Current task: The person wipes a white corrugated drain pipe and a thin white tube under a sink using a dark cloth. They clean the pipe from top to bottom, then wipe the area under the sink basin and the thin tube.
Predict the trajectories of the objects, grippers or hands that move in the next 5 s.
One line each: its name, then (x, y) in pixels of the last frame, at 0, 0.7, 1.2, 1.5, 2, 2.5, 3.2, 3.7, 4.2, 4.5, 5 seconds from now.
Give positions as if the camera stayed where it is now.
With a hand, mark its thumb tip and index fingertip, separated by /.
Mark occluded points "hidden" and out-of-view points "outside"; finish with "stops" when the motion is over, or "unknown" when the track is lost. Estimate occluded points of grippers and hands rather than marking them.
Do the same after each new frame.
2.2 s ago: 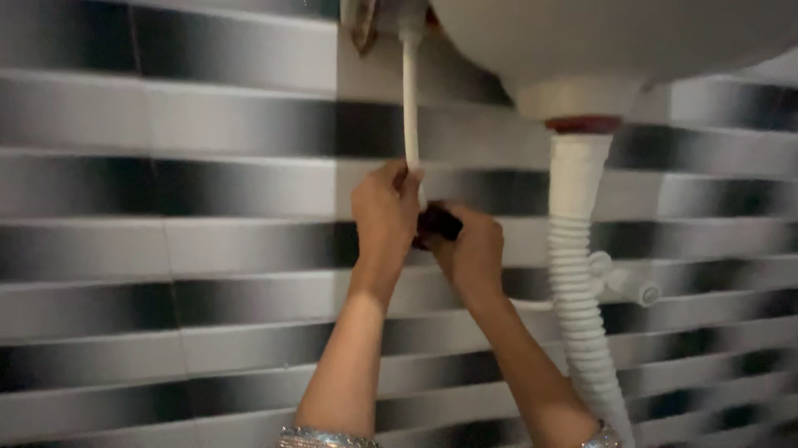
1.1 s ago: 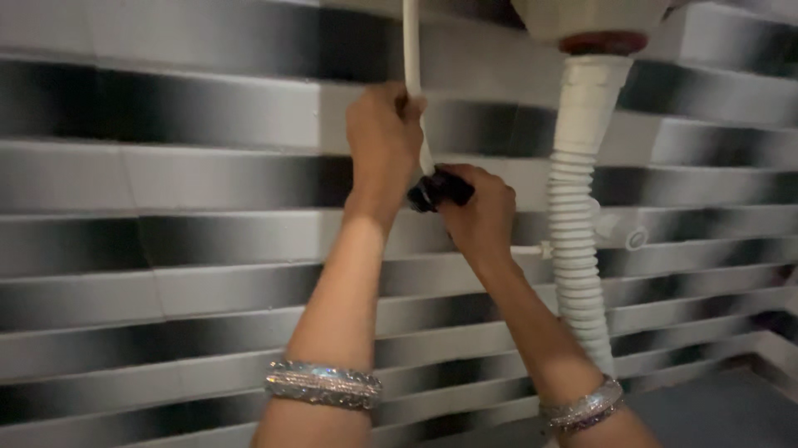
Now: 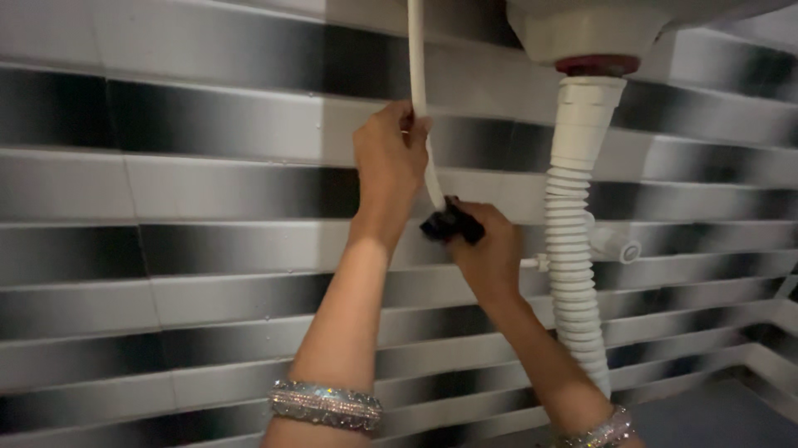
dark cloth: (451, 224) (462, 236) (456, 218) (458, 239) (461, 244) (461, 230) (458, 228) (461, 223) (471, 251) (467, 235) (469, 239)
left hand: (425, 119)/(420, 118) (441, 171)/(431, 179) (441, 172)/(434, 178) (438, 175)/(432, 180) (439, 175)/(429, 184) (445, 175)/(435, 174) (441, 173)/(433, 179) (444, 173)/(431, 181) (448, 189)/(437, 196) (451, 201)/(444, 210) (452, 205)/(443, 210)
right hand: (451, 232)/(455, 202) (467, 242)/(463, 210) (452, 224)/(454, 195) (461, 248)/(462, 217) (469, 247)/(465, 216) (460, 238)/(463, 211) (455, 235)/(461, 207) (457, 230)/(461, 205) (476, 256)/(475, 232) (467, 240)/(465, 215) (468, 242)/(467, 218)

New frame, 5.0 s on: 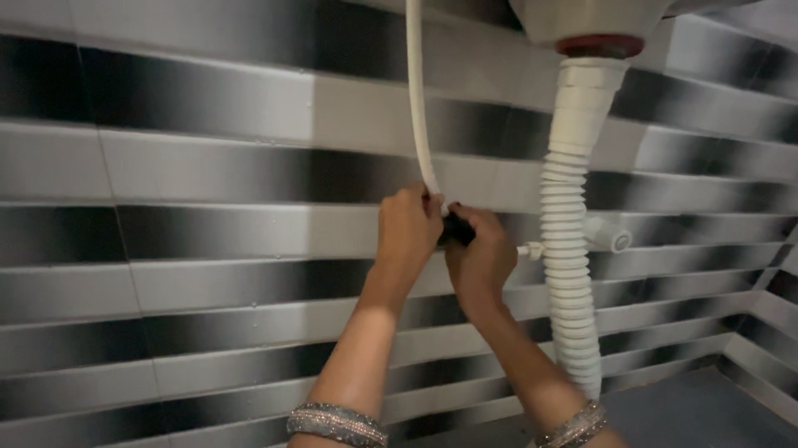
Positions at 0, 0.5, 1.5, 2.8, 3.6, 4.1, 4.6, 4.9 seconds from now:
dark cloth: (456, 230) (468, 247) (456, 218) (458, 233) (479, 241) (618, 220) (489, 251) (482, 256)
left hand: (439, 194)/(431, 200) (440, 195)/(430, 202) (437, 193)/(430, 200) (439, 193)/(429, 199) (444, 196)/(433, 205) (451, 200)/(442, 207) (462, 217)/(453, 221) (463, 218)/(451, 222)
right hand: (456, 234)/(456, 209) (471, 254)/(473, 227) (446, 222)/(452, 201) (454, 241)/(456, 216) (504, 247)/(491, 193) (621, 197)/(630, 185) (494, 268)/(486, 213) (473, 265)/(479, 224)

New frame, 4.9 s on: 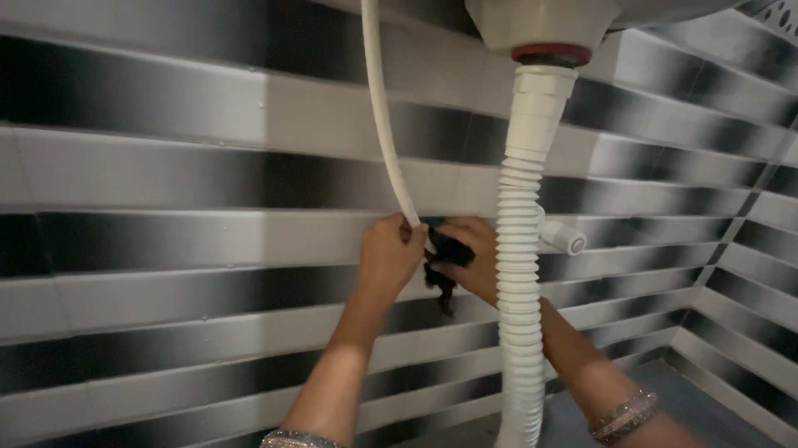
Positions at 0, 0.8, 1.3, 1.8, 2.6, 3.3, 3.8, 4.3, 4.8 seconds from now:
dark cloth: (445, 261) (443, 260) (446, 263) (458, 273) (440, 260) (443, 260) (458, 271) (474, 269) (460, 269)
right hand: (436, 271)/(442, 230) (428, 258)/(438, 246) (434, 267)/(440, 251) (454, 273)/(456, 250) (428, 257)/(434, 238) (432, 259)/(437, 241) (453, 269)/(461, 246) (470, 268)/(470, 246) (455, 269)/(456, 248)

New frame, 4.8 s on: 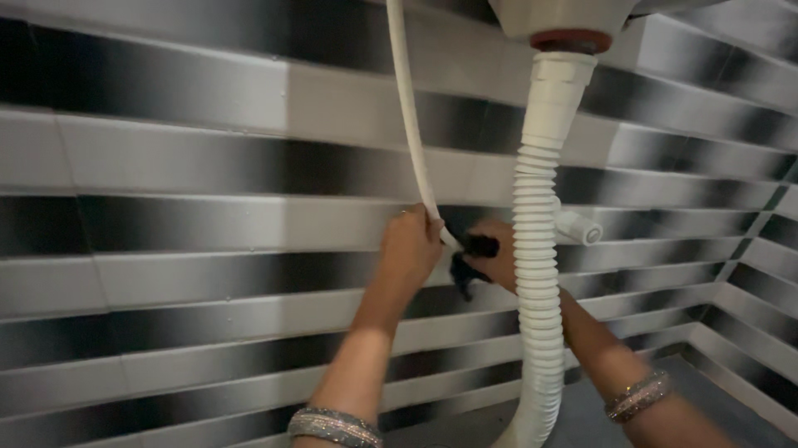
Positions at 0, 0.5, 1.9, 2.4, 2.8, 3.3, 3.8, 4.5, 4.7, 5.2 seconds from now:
dark cloth: (471, 260) (466, 263) (481, 267) (564, 218) (568, 249) (557, 263) (546, 277) (543, 245) (549, 245) (542, 238)
left hand: (443, 220)/(430, 221) (442, 221)/(429, 225) (450, 225)/(439, 228) (440, 191)/(434, 194) (600, 210)/(620, 187) (542, 239)/(541, 238) (549, 235)/(549, 237) (538, 290)/(536, 289) (545, 308)/(544, 307) (546, 304)/(547, 303)
right hand: (467, 260)/(468, 239) (462, 261)/(469, 238) (480, 267)/(484, 244) (551, 228)/(552, 199) (564, 230)/(565, 211) (522, 249)/(522, 245) (540, 247)/(538, 232) (555, 233)/(540, 223) (557, 228)/(544, 220) (549, 238)/(538, 216)

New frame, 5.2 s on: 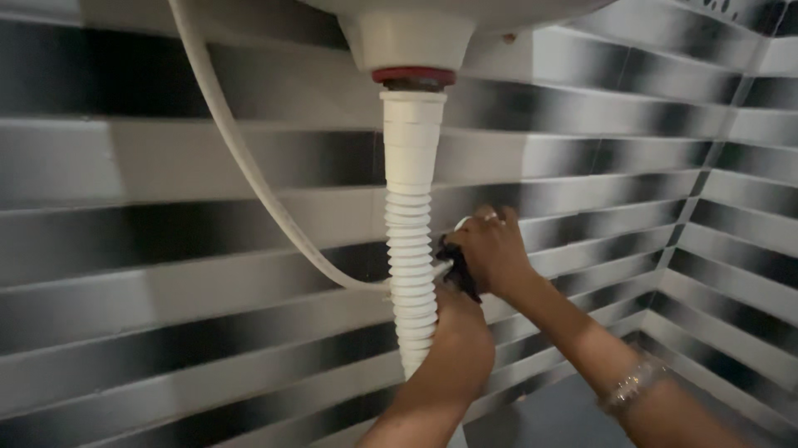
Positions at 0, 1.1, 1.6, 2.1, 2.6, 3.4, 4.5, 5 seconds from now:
right hand: (464, 265)/(450, 244) (455, 261)/(446, 241) (465, 239)/(444, 237) (459, 264)/(450, 247) (458, 259)/(445, 251) (456, 242)/(439, 231) (454, 289)/(449, 283) (461, 278)/(448, 292)

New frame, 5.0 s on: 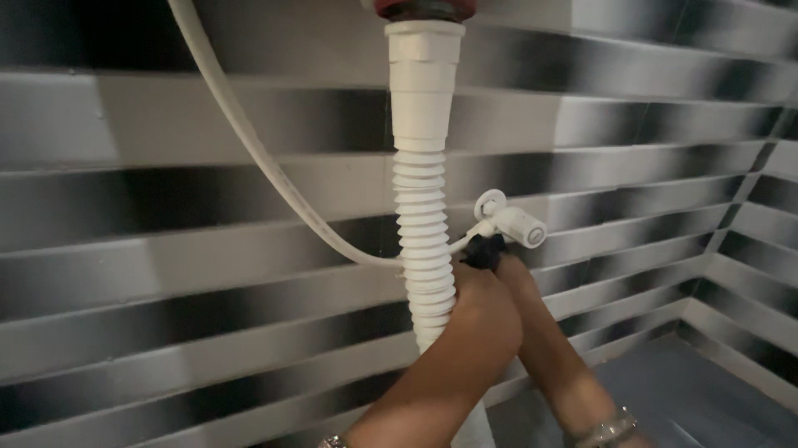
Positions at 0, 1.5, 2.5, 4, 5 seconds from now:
dark cloth: (483, 251) (482, 263) (473, 297) (463, 271) (477, 259)
left hand: (492, 328)/(494, 321) (407, 258)/(410, 240) (447, 294)/(443, 285) unknown
right hand: (484, 259)/(471, 273) (487, 254)/(485, 248) (483, 282)/(470, 267) (482, 246)/(481, 240) (485, 245)/(490, 230)

